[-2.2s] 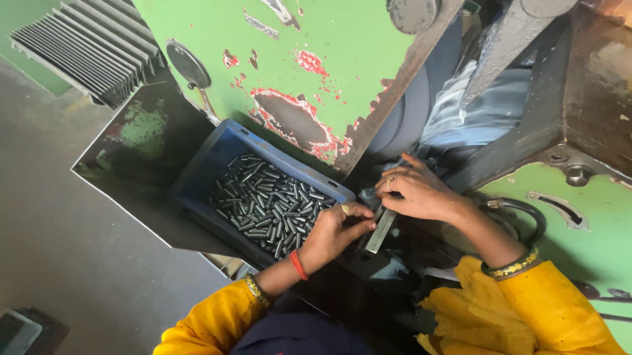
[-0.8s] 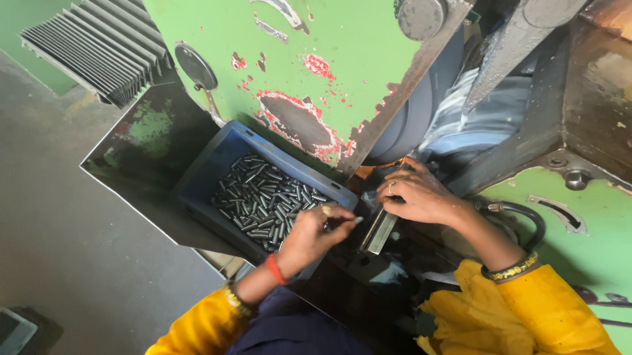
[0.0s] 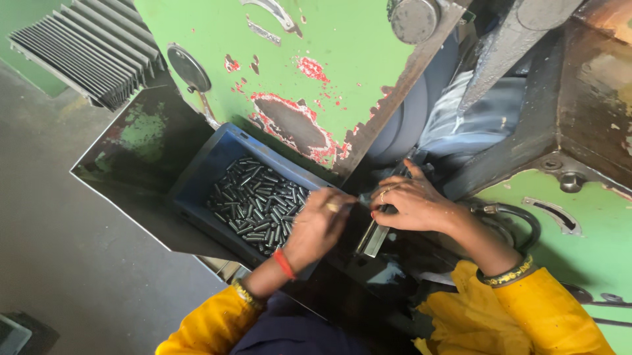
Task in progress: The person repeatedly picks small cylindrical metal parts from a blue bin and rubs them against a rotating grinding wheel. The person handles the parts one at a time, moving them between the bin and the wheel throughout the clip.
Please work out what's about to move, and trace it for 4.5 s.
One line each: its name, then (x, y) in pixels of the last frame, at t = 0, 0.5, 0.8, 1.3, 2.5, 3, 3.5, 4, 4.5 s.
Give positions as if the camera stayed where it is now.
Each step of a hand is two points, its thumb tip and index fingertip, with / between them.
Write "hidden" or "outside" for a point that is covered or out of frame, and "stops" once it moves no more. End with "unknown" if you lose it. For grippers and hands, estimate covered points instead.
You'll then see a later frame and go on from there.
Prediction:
left hand: (342, 216)/(350, 200) (305, 228)/(314, 219) (303, 229)/(309, 223) (300, 246)/(300, 241) (363, 224)/(374, 211) (318, 227)/(324, 217) (312, 232)/(310, 225) (368, 236)/(364, 228) (363, 224)/(371, 216)

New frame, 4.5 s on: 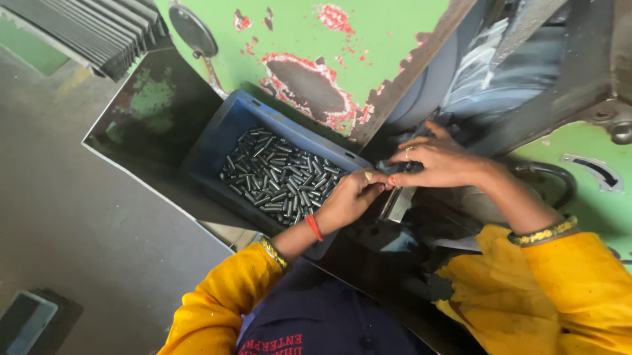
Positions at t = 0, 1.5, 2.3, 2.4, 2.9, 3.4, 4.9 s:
left hand: (386, 186)/(394, 178) (382, 190)/(381, 184) (319, 160)/(331, 145) (307, 166)/(313, 158) (313, 181)/(317, 180) (304, 186)/(305, 186) (319, 183)/(320, 179)
right hand: (398, 182)/(395, 165) (404, 166)/(401, 162) (402, 182)/(393, 170) (402, 177)/(397, 167) (408, 169)/(403, 165) stops

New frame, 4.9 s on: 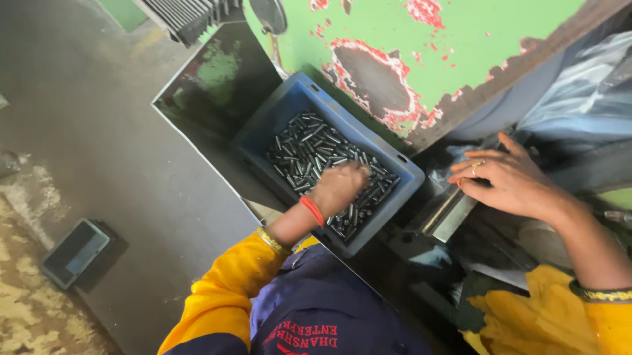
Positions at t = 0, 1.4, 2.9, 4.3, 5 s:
left hand: (361, 183)/(363, 179) (362, 164)/(322, 134) (441, 197)/(457, 188) (442, 207)/(443, 193) (341, 186)/(345, 184)
right hand: (463, 187)/(451, 181) (457, 187)/(452, 171) (448, 204)/(450, 184) (459, 179)/(451, 173) (460, 183)/(454, 174)

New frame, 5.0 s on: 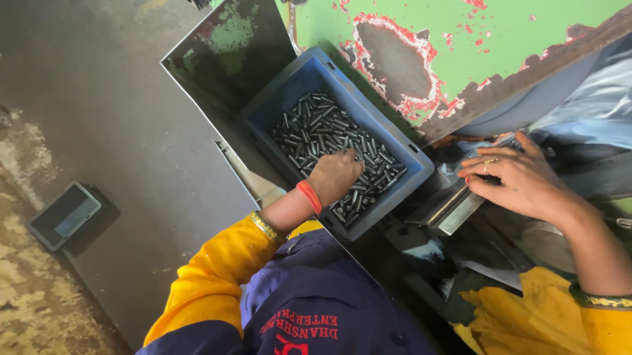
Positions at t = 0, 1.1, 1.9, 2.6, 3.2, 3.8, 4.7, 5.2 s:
left hand: (349, 174)/(352, 173) (436, 187)/(457, 171) (362, 178)/(368, 170) (427, 191)/(429, 181) (425, 163)/(435, 150) (355, 165)/(362, 156) (436, 189)/(463, 182) (376, 157)/(365, 149)
right hand: (472, 184)/(465, 175) (465, 187)/(461, 169) (479, 171)/(472, 163) (475, 174)/(472, 169) (465, 182)/(459, 173) (469, 180)/(459, 174) (460, 185)/(461, 171) (468, 185)/(463, 172)

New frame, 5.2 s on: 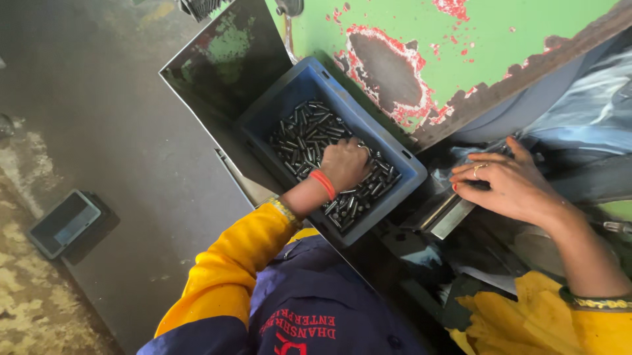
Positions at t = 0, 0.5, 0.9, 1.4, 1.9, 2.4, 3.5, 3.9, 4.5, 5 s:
small steel cylindrical pin: hidden (432, 178) (463, 193) hidden hidden hidden hidden hidden hidden hidden
left hand: (371, 167)/(361, 159) (427, 188)/(422, 186) (457, 194)/(453, 189) (369, 151)/(368, 147) (390, 169)/(388, 158) (446, 203)/(451, 195) (427, 197)/(432, 186) (447, 218)/(453, 206) (460, 212)/(467, 201) (450, 212)/(460, 202)
right hand: (460, 192)/(456, 180) (470, 184)/(467, 181) (471, 178)/(465, 175) (466, 190)/(459, 182) (468, 185)/(463, 178) (466, 184)/(458, 180) (472, 199)/(467, 196) (471, 206)/(466, 199) (474, 199)/(467, 183) (457, 220)/(457, 202)

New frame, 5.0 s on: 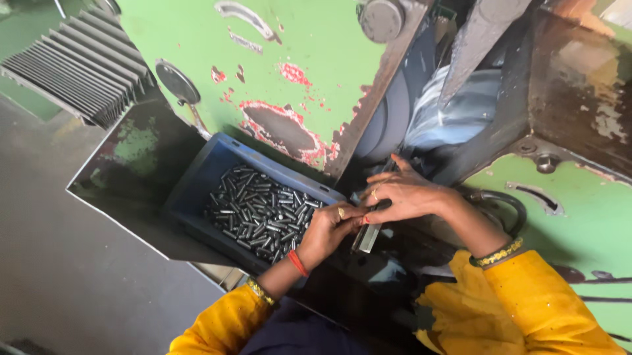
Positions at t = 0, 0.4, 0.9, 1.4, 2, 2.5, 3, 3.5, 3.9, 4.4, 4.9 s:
small steel cylindrical pin: hidden hidden hidden hidden hidden (371, 225) (371, 209) hidden hidden hidden hidden
left hand: (361, 223)/(366, 212) (330, 206)/(342, 191) (287, 250)/(299, 221) (298, 237)/(290, 228) (284, 259)/(289, 253) (366, 237)/(360, 228) (363, 222)/(360, 209) (296, 263)/(302, 246) (297, 255)/(302, 247) (295, 264)/(303, 254) (300, 239)/(301, 229)
right hand: (369, 228)/(369, 210) (371, 217)/(368, 208) (372, 213)/(370, 209) (375, 211)/(370, 208) (375, 208)/(371, 205) (375, 206)/(369, 200) (367, 229)/(369, 205) (374, 215)/(370, 211) (374, 211)/(370, 209) (376, 207)/(372, 207) (376, 205)/(373, 203)

